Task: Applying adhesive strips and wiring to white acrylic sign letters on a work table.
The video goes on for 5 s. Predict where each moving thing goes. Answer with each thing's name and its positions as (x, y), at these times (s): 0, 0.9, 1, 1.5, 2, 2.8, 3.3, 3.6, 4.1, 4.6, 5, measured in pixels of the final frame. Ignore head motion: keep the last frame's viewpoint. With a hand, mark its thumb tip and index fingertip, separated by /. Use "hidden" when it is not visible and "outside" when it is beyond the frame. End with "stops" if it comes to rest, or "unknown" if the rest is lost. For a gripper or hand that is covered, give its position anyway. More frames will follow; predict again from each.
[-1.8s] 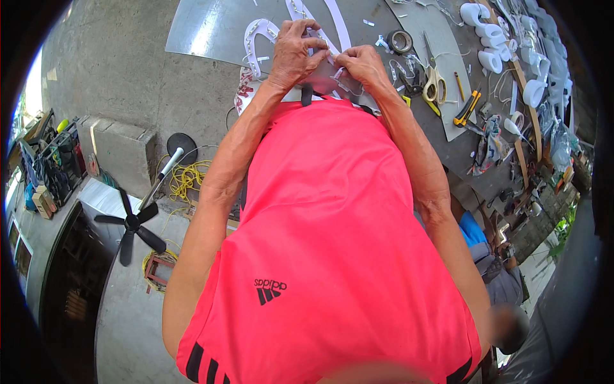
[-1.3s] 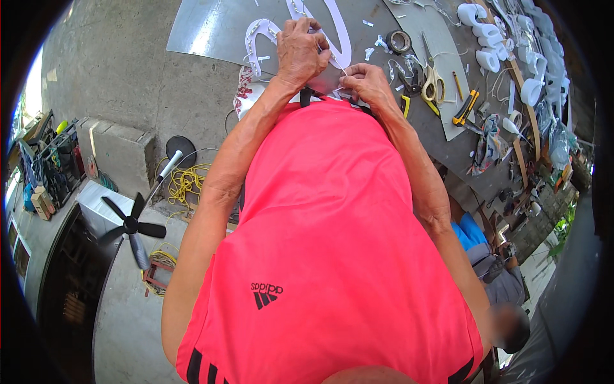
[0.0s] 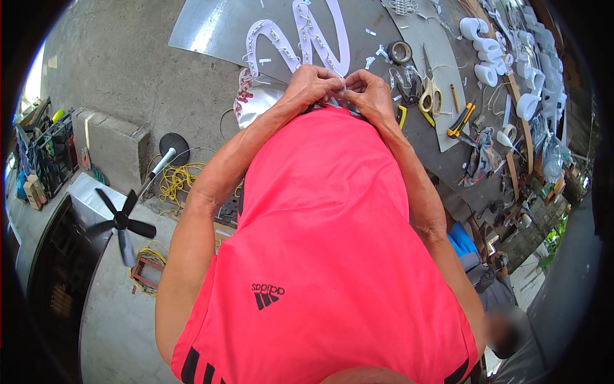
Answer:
wired string of white LED modules: (343, 86) (332, 57) (331, 61) (328, 61) (338, 64) (340, 59) (335, 57) stops
left hand: (342, 80)/(340, 87) (336, 53)/(334, 56) (332, 57)/(329, 60) (323, 53)/(322, 58) (329, 58)/(327, 61) (332, 66)/(334, 60) (330, 66)/(330, 51) (328, 66)/(331, 54) (329, 68)/(332, 56) (327, 68)/(337, 58) (326, 70)/(338, 63)
right hand: (341, 94)/(346, 84) (334, 59)/(340, 60) (333, 63)/(337, 66) (375, 54)/(375, 47) (343, 72)/(348, 66) (353, 52)/(355, 50) (345, 52)/(348, 50) stops

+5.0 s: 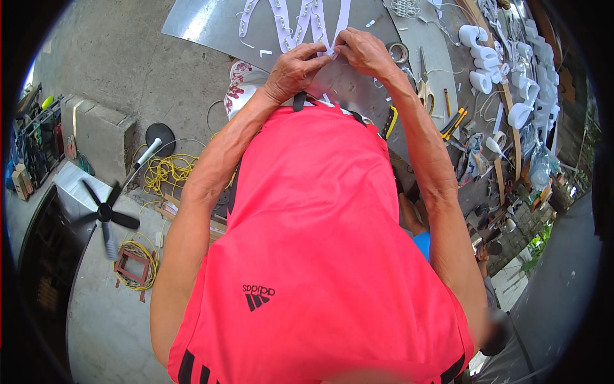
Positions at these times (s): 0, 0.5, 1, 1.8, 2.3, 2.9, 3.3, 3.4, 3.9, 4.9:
white acrylic script letter: (304, 20) (304, 20) (300, 10) (277, 14) stops
wired string of white LED modules: (332, 52) (332, 51) (342, 47) (308, 54) (309, 59) (309, 66) (308, 59) (310, 58) (308, 43) (304, 43)
left hand: (320, 66)/(333, 60) (321, 65)/(333, 57) (308, 62)/(318, 54) (300, 52)/(305, 55) (308, 52)/(309, 56) (306, 57)/(307, 60) (299, 51)/(301, 57) (301, 51)/(302, 56) (301, 60)/(299, 44) (301, 58)/(299, 40)
right hand: (338, 47)/(341, 45) (336, 46)/(341, 43) (347, 56)/(350, 46) (322, 62)/(317, 57) (311, 65)/(318, 58) (310, 62)/(312, 67) (323, 67)/(331, 53) (315, 73)/(321, 59) (329, 38)/(331, 34) (319, 33)/(325, 29)

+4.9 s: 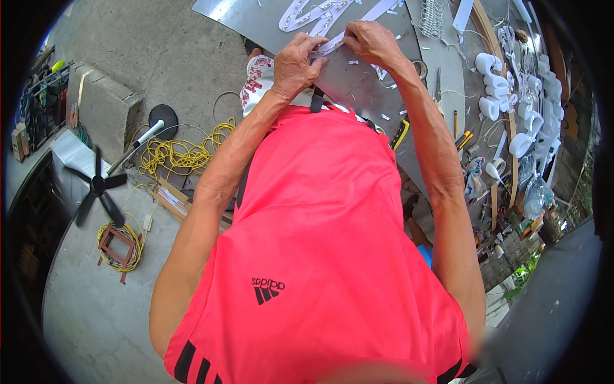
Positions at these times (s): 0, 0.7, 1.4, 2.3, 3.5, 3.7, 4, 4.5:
white acrylic script letter: (315, 14) (315, 14) (315, 14) (324, 10) (338, 19) stops
wired string of white LED modules: (330, 46) (333, 46) (334, 44) (338, 37) (341, 72) (340, 72) (340, 65) (341, 73)
left hand: (325, 60)/(327, 42) (325, 61)/(328, 43) (328, 59)/(330, 45) (337, 50)/(334, 39) (340, 62)/(339, 65) stops
right hand: (346, 39)/(351, 36) (347, 40)/(351, 38) (346, 39)/(351, 38) (343, 41)/(348, 33) (340, 83)/(338, 88) (338, 80)/(347, 77) (337, 75)/(345, 73) (348, 74)/(345, 73)

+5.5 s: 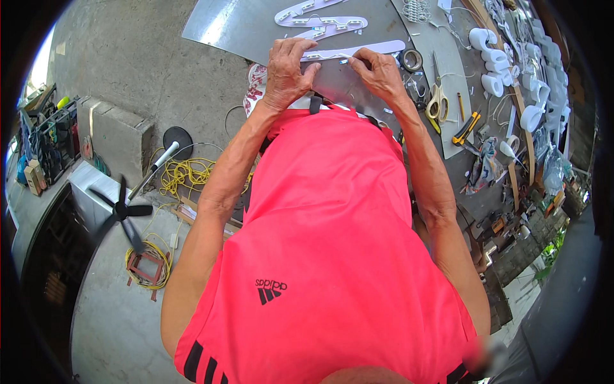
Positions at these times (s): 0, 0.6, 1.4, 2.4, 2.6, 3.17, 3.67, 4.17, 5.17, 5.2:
wired string of white LED modules: (334, 56) (339, 53) (335, 53) (337, 53) (337, 53) (351, 65) (345, 71) (338, 74) (346, 77) (346, 77)
left hand: (318, 64)/(315, 47) (326, 59)/(324, 55) (325, 65)/(324, 50) (332, 61)/(330, 52) (333, 59)/(330, 54) (321, 59)/(317, 56) (336, 71)/(338, 68) stops
right hand: (351, 59)/(355, 60) (354, 53)/(356, 54) (344, 53)/(348, 53) (343, 53)/(347, 53) (341, 52)/(345, 51) (367, 76)/(365, 71) (350, 80)/(349, 78) (336, 82)/(343, 81) (359, 89)/(364, 81) (354, 89)/(360, 80)

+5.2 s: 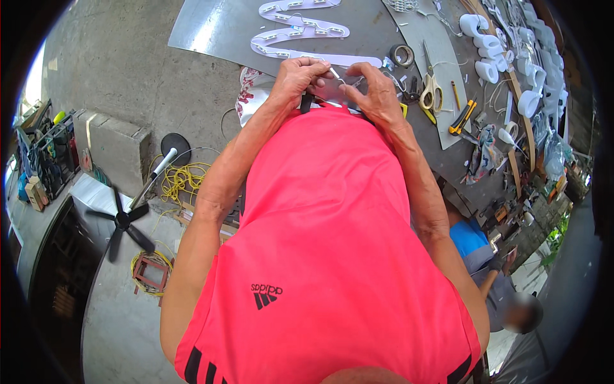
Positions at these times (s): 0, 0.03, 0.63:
left hand: (327, 64)/(327, 67) (327, 63)/(327, 66) (322, 67)/(326, 51)
right hand: (349, 84)/(353, 76) (343, 85)/(349, 75) (350, 63)/(350, 63)

